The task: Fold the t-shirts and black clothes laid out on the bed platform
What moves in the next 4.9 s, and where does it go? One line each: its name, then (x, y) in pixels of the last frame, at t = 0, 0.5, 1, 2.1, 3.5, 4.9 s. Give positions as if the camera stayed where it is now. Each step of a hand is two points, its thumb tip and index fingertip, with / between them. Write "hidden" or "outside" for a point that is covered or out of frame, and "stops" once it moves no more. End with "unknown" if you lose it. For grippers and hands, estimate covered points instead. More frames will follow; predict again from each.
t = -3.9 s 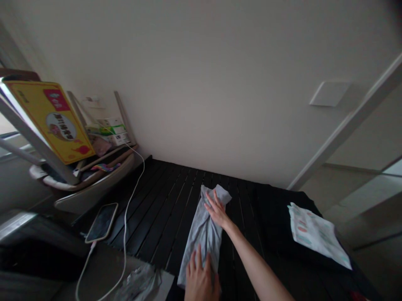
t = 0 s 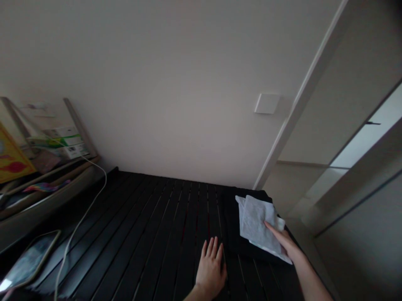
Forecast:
grey t-shirt: hidden (235, 224) (207, 239) (91, 196) (145, 239) (176, 270)
white patterned t-shirt: hidden (241, 250) (214, 285) (116, 200) (107, 200) (107, 200)
black clothes: hidden (216, 209) (180, 236) (69, 213) (77, 213) (77, 213)
left hand: (223, 266)/(224, 245) (209, 267)/(211, 242) (189, 281)/(196, 253) (100, 222)/(103, 205) (145, 220)/(144, 218) (135, 258)/(140, 255)

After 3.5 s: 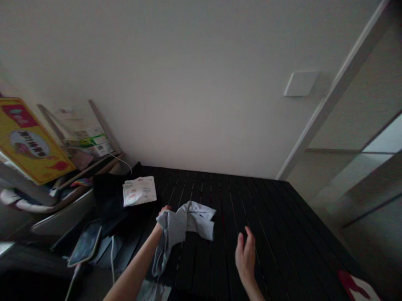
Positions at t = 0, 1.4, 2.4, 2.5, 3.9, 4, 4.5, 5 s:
grey t-shirt: (178, 226) (217, 253) (215, 212) (214, 215) (213, 226) (212, 225) (210, 220) (208, 221)
left hand: (176, 209)/(174, 207) (176, 242)/(179, 239) (217, 230)/(213, 212) (209, 232)/(207, 214) (200, 213)/(199, 202) (200, 210)/(198, 200) (190, 198)/(186, 191) (187, 198)/(181, 190)
right hand: (241, 236)/(246, 227) (230, 253)/(235, 261) (218, 218)/(219, 207) (217, 221)/(219, 208) (220, 218)/(223, 205) (217, 220)/(221, 208) (228, 202)/(232, 195) (225, 207)/(230, 197)

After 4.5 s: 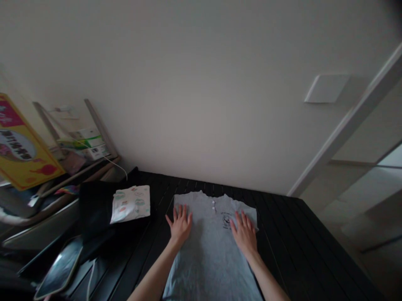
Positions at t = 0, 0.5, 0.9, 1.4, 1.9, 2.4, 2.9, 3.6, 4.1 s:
grey t-shirt: (212, 245) (209, 246) (217, 251) (222, 254) (229, 251) (214, 251) (206, 253) (195, 256) (195, 259)
left hand: (189, 215)/(185, 206) (185, 214)/(180, 204) (185, 214)/(184, 209) (194, 206)/(194, 198) (224, 225)/(220, 210) (208, 240)/(208, 224) outside/(251, 297) outside/(212, 287) outside
right hand: (233, 223)/(238, 214) (229, 231)/(236, 217) outside/(161, 290) outside/(190, 273) (202, 299)/(212, 270) (200, 291)/(200, 267) (233, 243)/(240, 231) (193, 221)/(197, 205) (199, 276)/(197, 249)

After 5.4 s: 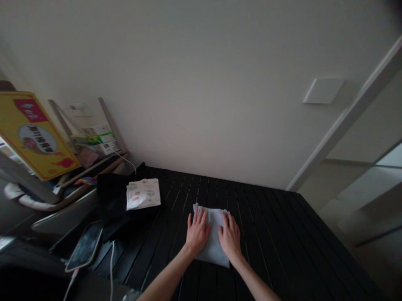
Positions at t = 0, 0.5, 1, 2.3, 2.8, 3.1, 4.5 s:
grey t-shirt: (213, 235) (211, 235) (222, 231) (308, 229) stops
white patterned t-shirt: (143, 194) (143, 194) (143, 194) (143, 194) (171, 200) (196, 217) (212, 242)
left hand: (207, 224)/(207, 209) (198, 228)/(194, 215) (215, 228)/(206, 217) (177, 212)/(178, 199) (165, 199)/(167, 196) (188, 198)/(189, 193) (179, 223)/(183, 218)
right hand: (221, 226)/(223, 214) (225, 229)/(229, 220) (239, 226)/(236, 226) (243, 240)/(245, 229) (242, 241)/(245, 230) (244, 241)/(246, 230) (241, 231)/(238, 227)

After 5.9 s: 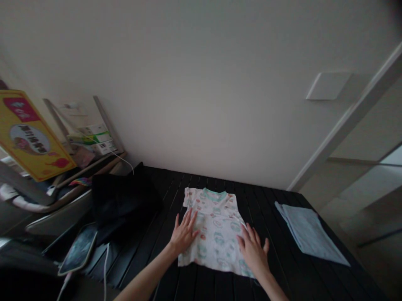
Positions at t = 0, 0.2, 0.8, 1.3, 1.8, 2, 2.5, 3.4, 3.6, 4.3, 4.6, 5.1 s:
white patterned t-shirt: (215, 231) (216, 243) (214, 248) (215, 249) (218, 254) (218, 252) (224, 255) (235, 256) (235, 257) (237, 259) stops
left hand: (199, 231)/(198, 213) (191, 244)/(193, 223) (196, 218)/(194, 207) (197, 219)/(193, 206) (186, 214)/(182, 205) (185, 210)/(181, 200) (197, 206)/(197, 201) (208, 273)/(209, 267) outside/(228, 293) (230, 272)/(228, 246) stops
right hand: (240, 239)/(241, 228) (246, 254)/(249, 252) (236, 226)/(237, 222) (234, 227)/(236, 214) (238, 235)/(244, 221) (240, 233)/(248, 222) (241, 232)/(249, 224) (242, 233)/(250, 224) (242, 233)/(250, 225) (240, 232)/(244, 220) (222, 219)/(222, 212) (259, 223)/(263, 224)

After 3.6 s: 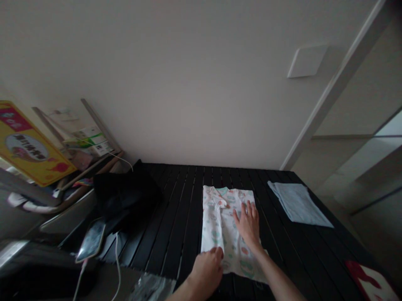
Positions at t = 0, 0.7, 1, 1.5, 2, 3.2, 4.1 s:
white patterned t-shirt: (229, 232) (231, 233) (231, 233) (233, 234) (225, 232) (216, 232) (218, 223)
left hand: (219, 271)/(223, 260) (225, 244)/(222, 223) (224, 243)/(222, 223) (225, 244)/(221, 223) (221, 241)/(212, 218) (211, 296)/(213, 257) (215, 221)/(213, 205)
right hand: (236, 212)/(243, 204) (234, 211)/(238, 201) (217, 202)/(217, 196) (251, 201)/(255, 202) (220, 191)/(220, 190) (236, 296)/(224, 255) (224, 223)/(223, 208)

